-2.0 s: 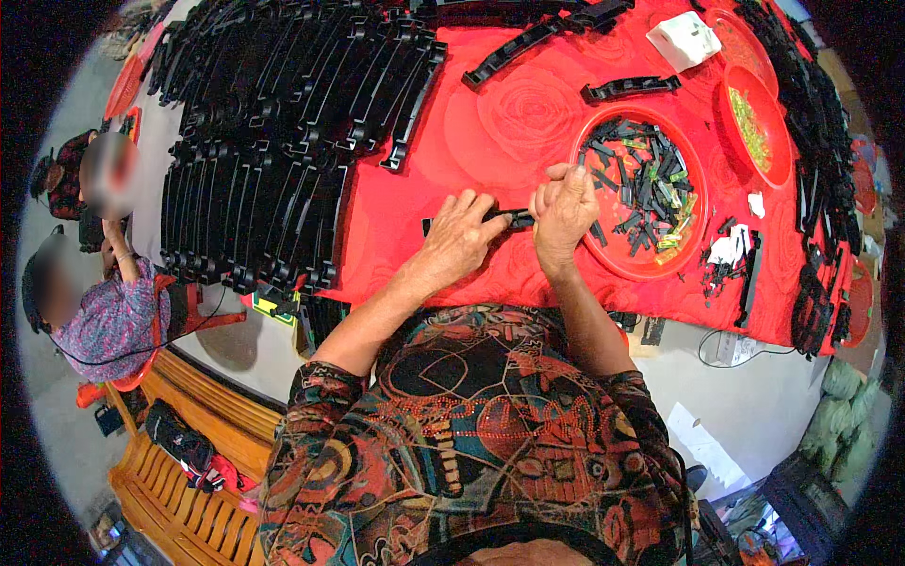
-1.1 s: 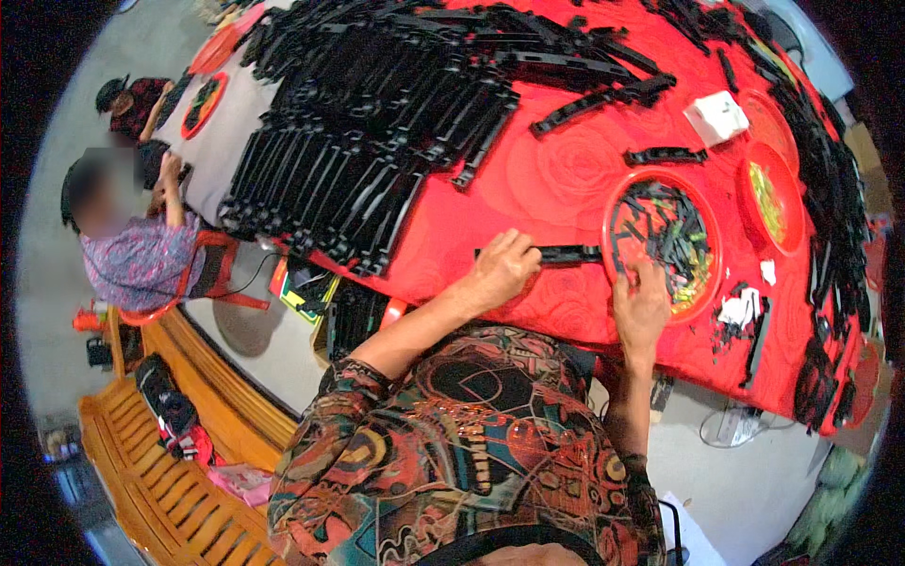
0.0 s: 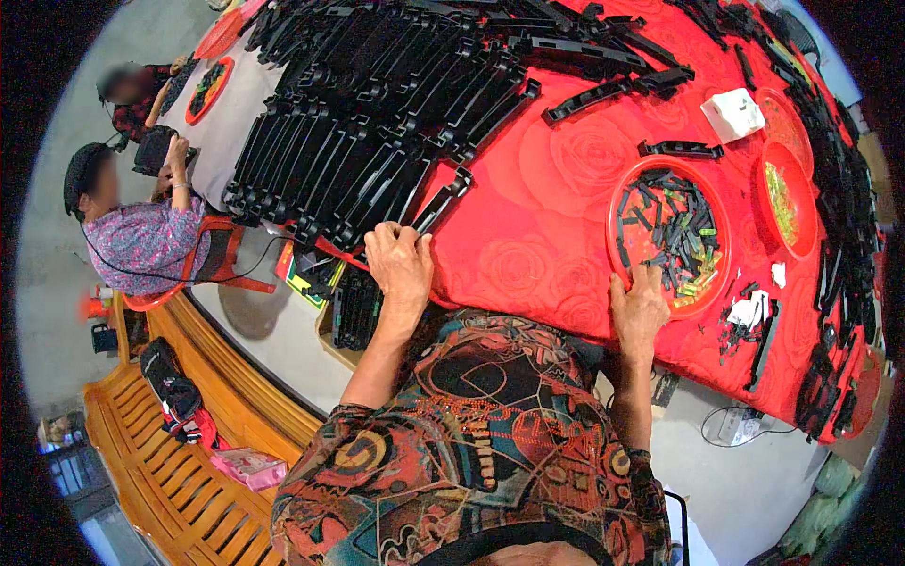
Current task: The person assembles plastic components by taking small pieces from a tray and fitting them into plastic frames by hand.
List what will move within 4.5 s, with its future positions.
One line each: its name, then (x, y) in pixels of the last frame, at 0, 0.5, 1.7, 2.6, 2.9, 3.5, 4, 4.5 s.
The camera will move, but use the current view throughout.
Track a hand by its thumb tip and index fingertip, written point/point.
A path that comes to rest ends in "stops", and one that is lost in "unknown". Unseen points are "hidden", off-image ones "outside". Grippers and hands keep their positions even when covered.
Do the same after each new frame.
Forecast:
long black plastic frame: (590, 98) (590, 98) (594, 106) (568, 225) (564, 223) (555, 232) (551, 252) (549, 255)
small shiny gold strip: hidden hidden hidden hidden hidden (625, 266) (555, 252) (546, 258)
thin metal hand tool: hidden hidden hidden hidden hidden (661, 278) (586, 271) (572, 281)
left hand: (424, 238)/(414, 238) (419, 220)/(409, 218) (554, 137)/(545, 115) (520, 231)/(525, 207) (525, 217)/(524, 200) (508, 250)/(516, 226) (525, 267)/(530, 252) (525, 263)/(531, 251)
right hand: (618, 278)/(633, 277) (611, 275)/(626, 271) (637, 301)/(643, 295) (697, 282)/(706, 280) (696, 285)/(708, 280) (640, 256)/(643, 256) (571, 250)/(577, 256) (561, 261)/(568, 262)

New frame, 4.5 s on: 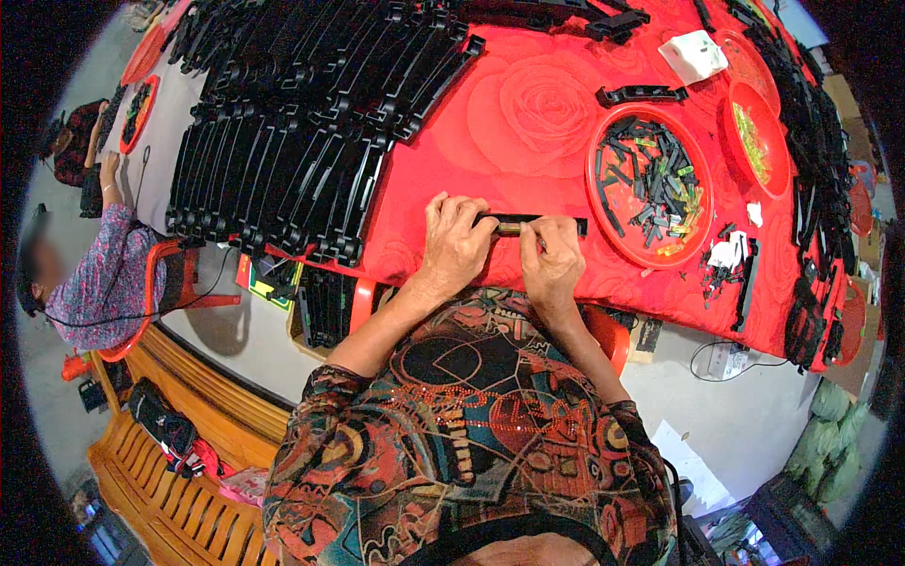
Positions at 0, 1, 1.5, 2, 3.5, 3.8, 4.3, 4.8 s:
small black strip: hidden hidden hidden hidden (552, 234) (537, 242) (543, 235) (536, 244)
thin metal hand tool: (542, 248) hidden hidden hidden hidden (622, 244) (601, 254) (571, 291)
left hand: (487, 234)/(492, 221) (492, 236)/(501, 225) (492, 238)/(499, 227) (492, 239)/(498, 229) (536, 221)/(536, 230) (530, 225)/(532, 240) (525, 234)/(520, 242) (522, 234)/(518, 244)
right hand: (527, 227)/(534, 228) (573, 193)/(545, 198) (562, 190)/(530, 202) (533, 197)/(507, 206) (581, 237)/(580, 230) (557, 256)/(555, 248) (567, 235)/(569, 237) (549, 240)/(549, 249)

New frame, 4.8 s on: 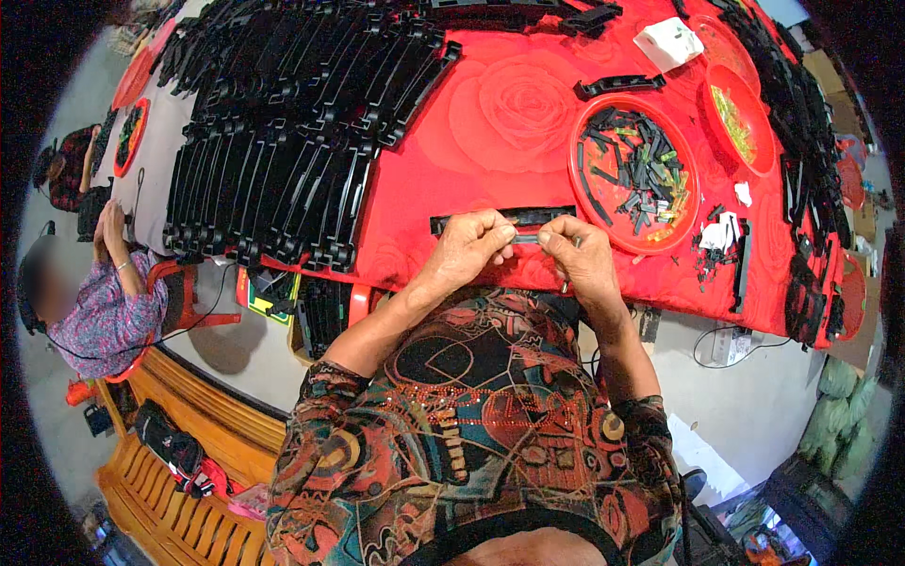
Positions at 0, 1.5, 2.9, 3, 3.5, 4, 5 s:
long black plastic frame: (505, 218) (510, 220) (499, 220) (499, 220) (499, 220) (484, 226) (505, 222)
small black strip: hidden hidden (573, 208) (571, 208) (548, 211) (502, 222) (503, 222)
left hand: (512, 230)/(509, 241) (492, 229)/(488, 209) (557, 198)/(554, 207) (555, 198)/(552, 207) (456, 203)/(449, 191) (466, 239)/(458, 217) (491, 220)/(477, 205)
right hand: (539, 234)/(540, 243) (599, 213)/(609, 211) (587, 212)/(591, 215) (586, 213)/(588, 219) (565, 207)/(569, 212) (521, 220)/(533, 227) (521, 219)/(536, 221)

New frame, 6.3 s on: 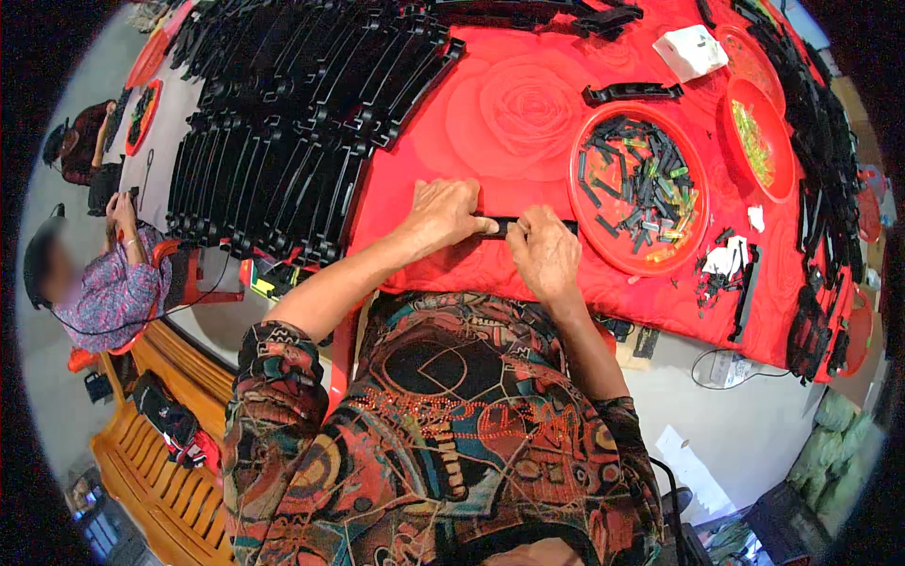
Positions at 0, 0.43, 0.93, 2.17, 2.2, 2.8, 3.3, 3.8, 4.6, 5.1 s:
long black plastic frame: (505, 226) (510, 227) (512, 228) (512, 228) (511, 228) (507, 227) (488, 234) (355, 195) (344, 197) (348, 208)
thin metal hand tool: hidden hidden hidden hidden hidden hidden hidden (548, 248) (606, 266) (630, 274)
left hand: (492, 230)/(465, 209) (494, 228)/(485, 205) (500, 228)/(485, 210) (506, 229)/(491, 214) (506, 229)/(491, 215) (505, 225)/(495, 213) (474, 245)/(473, 232) (336, 213)/(318, 193) (350, 213)/(316, 186) (431, 235)/(421, 211)
right hand: (516, 227)/(530, 230) (631, 198)/(599, 196) (595, 193)/(564, 193) (596, 191)/(567, 191) (596, 191)/(568, 191) (573, 183)/(548, 189) (604, 188)/(577, 186) (601, 197)/(576, 200) (654, 193)/(658, 201) (631, 161)/(643, 163)

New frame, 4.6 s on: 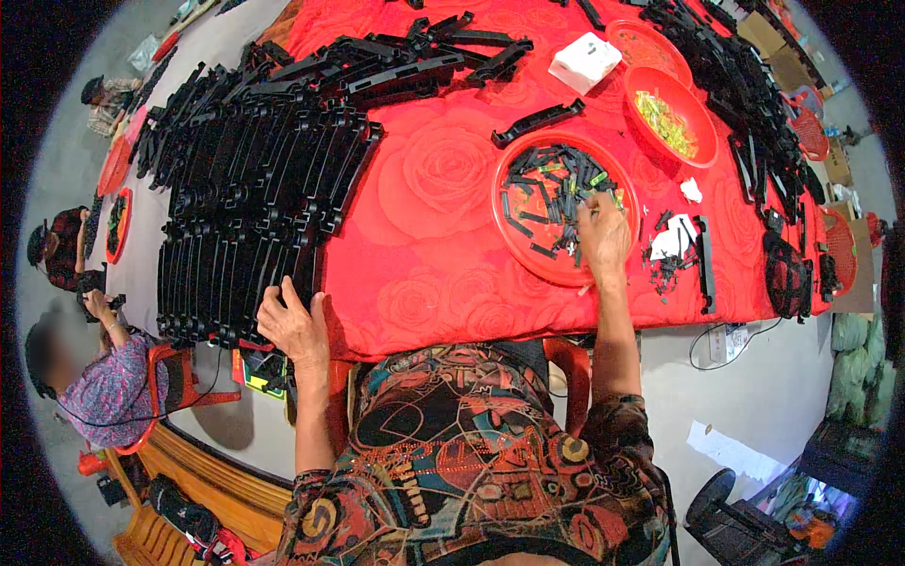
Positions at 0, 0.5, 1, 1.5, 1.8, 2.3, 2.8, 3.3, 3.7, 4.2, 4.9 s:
small shiny gold strip: hidden hidden hidden (448, 288) (480, 287) (496, 295) stops
thin metal hand tool: (557, 286) (586, 287) hidden hidden hidden hidden hidden hidden hidden hidden hidden
left hand: (317, 296)/(282, 277) (388, 301)/(373, 282) (445, 311)/(442, 296) (436, 295)/(437, 290) (470, 292)/(467, 289) (483, 276)/(475, 258) (442, 283)/(446, 277) (432, 282)/(431, 276) (439, 285)/(438, 279) (424, 280)/(424, 272) (417, 287)/(417, 279)
right hand: (582, 204)/(589, 211) (556, 183)/(568, 181) (497, 250)/(499, 245) (511, 255)/(517, 250) (543, 175)/(550, 171) (510, 213)/(522, 213) (453, 285)/(451, 274) (539, 258)/(527, 238) (567, 236)/(580, 215) (593, 226)/(604, 218) (552, 183)/(560, 179)

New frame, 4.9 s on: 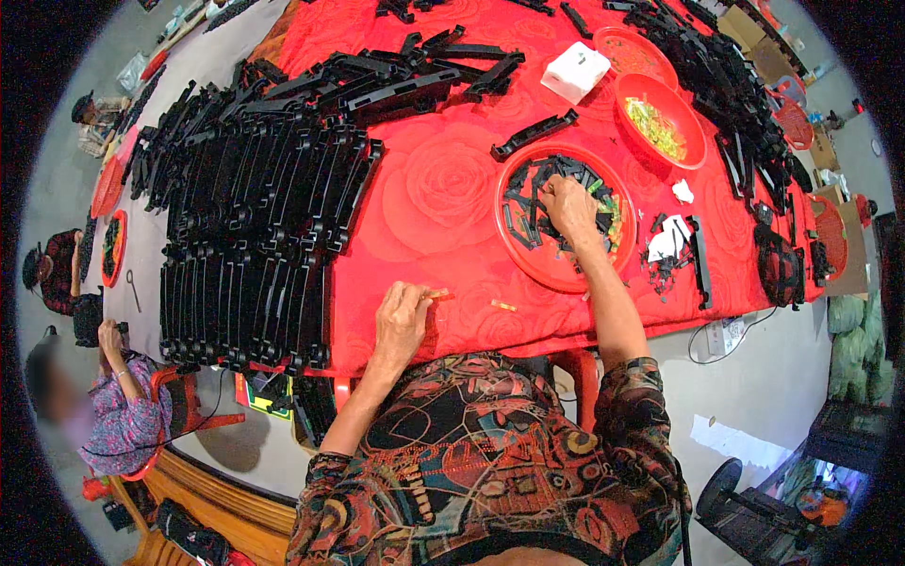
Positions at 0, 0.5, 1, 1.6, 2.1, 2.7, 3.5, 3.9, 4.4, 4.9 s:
small shiny gold strip: (438, 293) (447, 296) (446, 295) (435, 296) (436, 269) hidden hidden hidden hidden hidden
small shiny gold strip: hidden hidden hidden hidden hidden (558, 289) (474, 278) (444, 287) (447, 310) (451, 307)
left hand: (425, 301)/(424, 294) (433, 301)/(434, 293) (433, 302)/(434, 294) (423, 303)/(422, 297) (425, 274)/(422, 269) (519, 239)/(520, 235) (467, 287)/(466, 274) (432, 295)/(429, 287) (434, 314)/(431, 310) (439, 313)/(437, 307)
right hand: (550, 193)/(557, 189) (597, 225)/(601, 219) (545, 246)/(555, 241) (592, 189)/(594, 182) (566, 214)/(568, 208) (563, 278)/(573, 280) (501, 256)/(505, 259) (523, 198)/(532, 192) (536, 206)/(547, 206) (536, 227)/(536, 224)

